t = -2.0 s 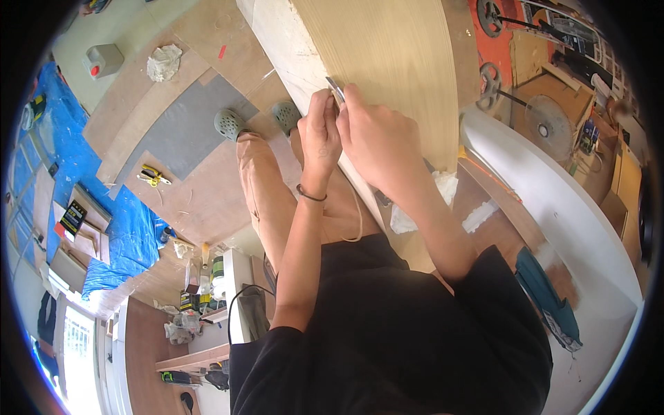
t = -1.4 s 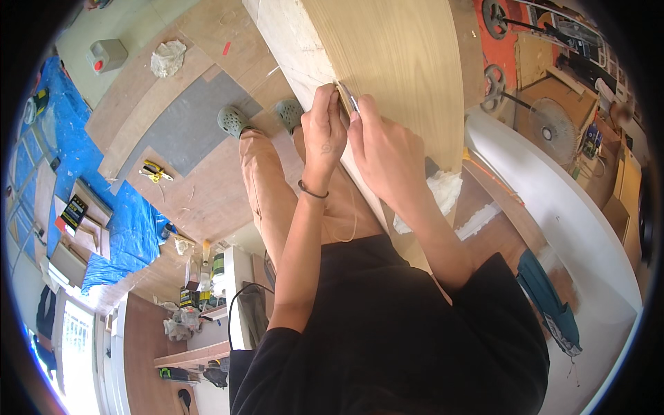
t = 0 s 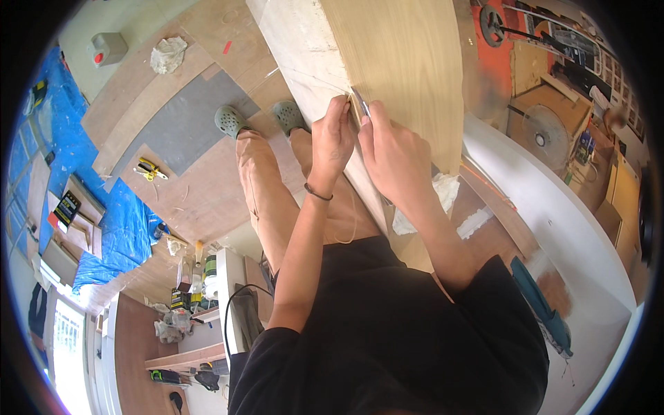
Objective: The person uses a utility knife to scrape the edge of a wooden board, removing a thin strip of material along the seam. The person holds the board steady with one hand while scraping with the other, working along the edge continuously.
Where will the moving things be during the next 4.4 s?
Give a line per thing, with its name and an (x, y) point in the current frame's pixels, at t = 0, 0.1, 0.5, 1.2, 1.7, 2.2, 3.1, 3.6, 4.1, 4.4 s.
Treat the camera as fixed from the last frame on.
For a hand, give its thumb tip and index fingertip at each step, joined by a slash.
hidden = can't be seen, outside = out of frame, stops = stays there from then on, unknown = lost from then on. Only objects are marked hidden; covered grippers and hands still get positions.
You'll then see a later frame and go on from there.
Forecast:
utility knife: (362, 105) (361, 104) (360, 104) (362, 109) (365, 114) (363, 111) (367, 120) (366, 117) stops
left hand: (345, 106)/(347, 102) (345, 106)/(346, 102) (347, 108)/(347, 104) (343, 112)/(346, 106) (343, 117)/(347, 105) (347, 115)/(348, 111) (344, 120)/(345, 113) stops
right hand: (364, 125)/(372, 117) (364, 123)/(371, 117) (362, 124)/(370, 118) (365, 130)/(372, 121) (367, 135)/(375, 129) (364, 130)/(372, 119) (369, 139)/(377, 133) (367, 136)/(374, 130) (366, 134)/(373, 126) (364, 133)/(371, 125)

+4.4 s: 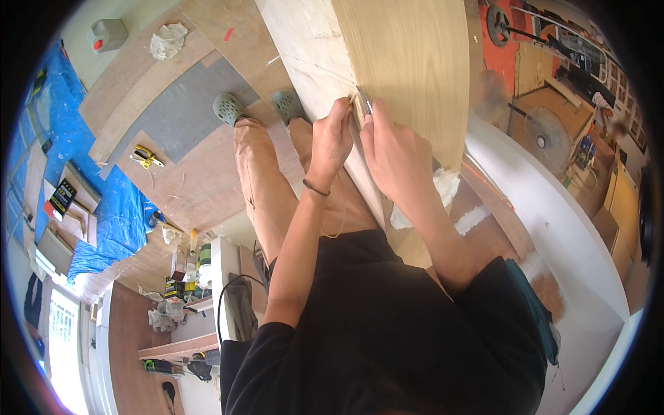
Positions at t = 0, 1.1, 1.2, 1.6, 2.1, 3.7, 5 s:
utility knife: (366, 104) (370, 113) (370, 113) (370, 116) (367, 112) (372, 116) (374, 118)
left hand: (345, 111)/(348, 103) (347, 115)/(349, 108) (347, 115)/(349, 108) (345, 114)/(348, 108) (344, 116)/(347, 107) (348, 123)/(351, 113) (350, 128)/(353, 120)
right hand: (366, 124)/(374, 116) (371, 134)/(378, 128) (370, 133)/(378, 128) (370, 134)/(379, 131) (367, 132)/(376, 125) (371, 134)/(380, 131) (375, 138)/(382, 131)

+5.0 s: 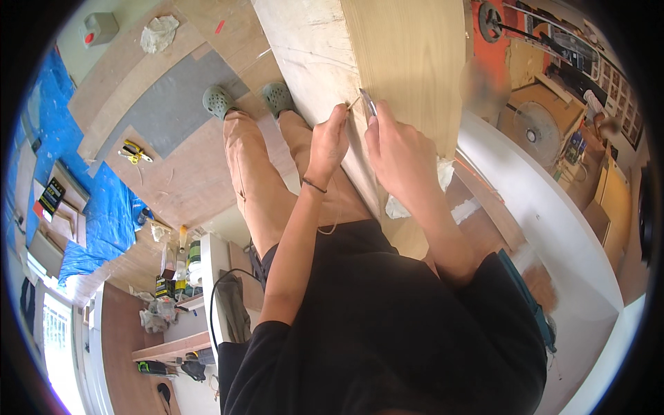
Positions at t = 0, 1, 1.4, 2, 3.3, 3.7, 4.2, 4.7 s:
utility knife: (370, 105) (367, 110) (368, 110) (366, 110) (367, 113) (369, 117) (364, 117) (444, 169)
thin veneer strip: (336, 203) (335, 199) (335, 199) (333, 199) (332, 203) (329, 202) (326, 215) (313, 211)
left hand: (343, 117)/(347, 109) (341, 119)/(344, 110) (340, 119)/(343, 110) (338, 120)/(342, 110) (341, 128)/(344, 119) (337, 128)/(342, 120) (337, 137)/(341, 131) (346, 120)/(354, 103)
right hand: (371, 125)/(378, 118) (369, 128)/(377, 124) (369, 128)/(377, 124) (367, 128)/(375, 122) (366, 132)/(374, 123) (371, 137)/(378, 127) (368, 135)/(375, 124) (429, 164)/(433, 163)

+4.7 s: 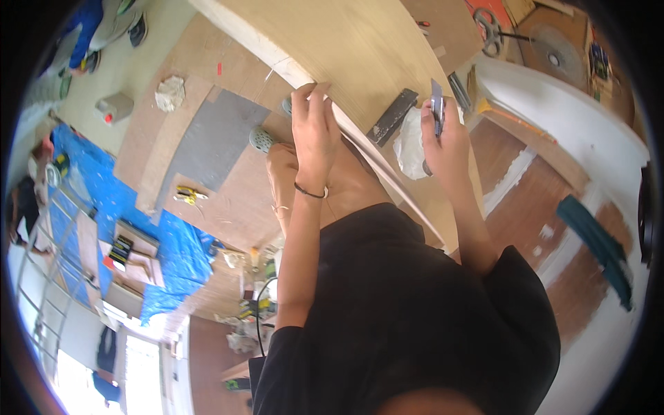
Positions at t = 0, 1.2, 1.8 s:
utility knife: (438, 110) (346, 29) (333, 74)
thin veneer strip: (326, 191) (308, 129) hidden
crumpled white rag: (412, 145) (365, 39) (347, 31)
flat black bar: (392, 117) outside outside
left hand: (328, 104)/(325, 86) outside (308, 94)/(301, 86)
right hand: (420, 111)/(426, 109) (327, 46)/(350, 30) (330, 85)/(334, 67)

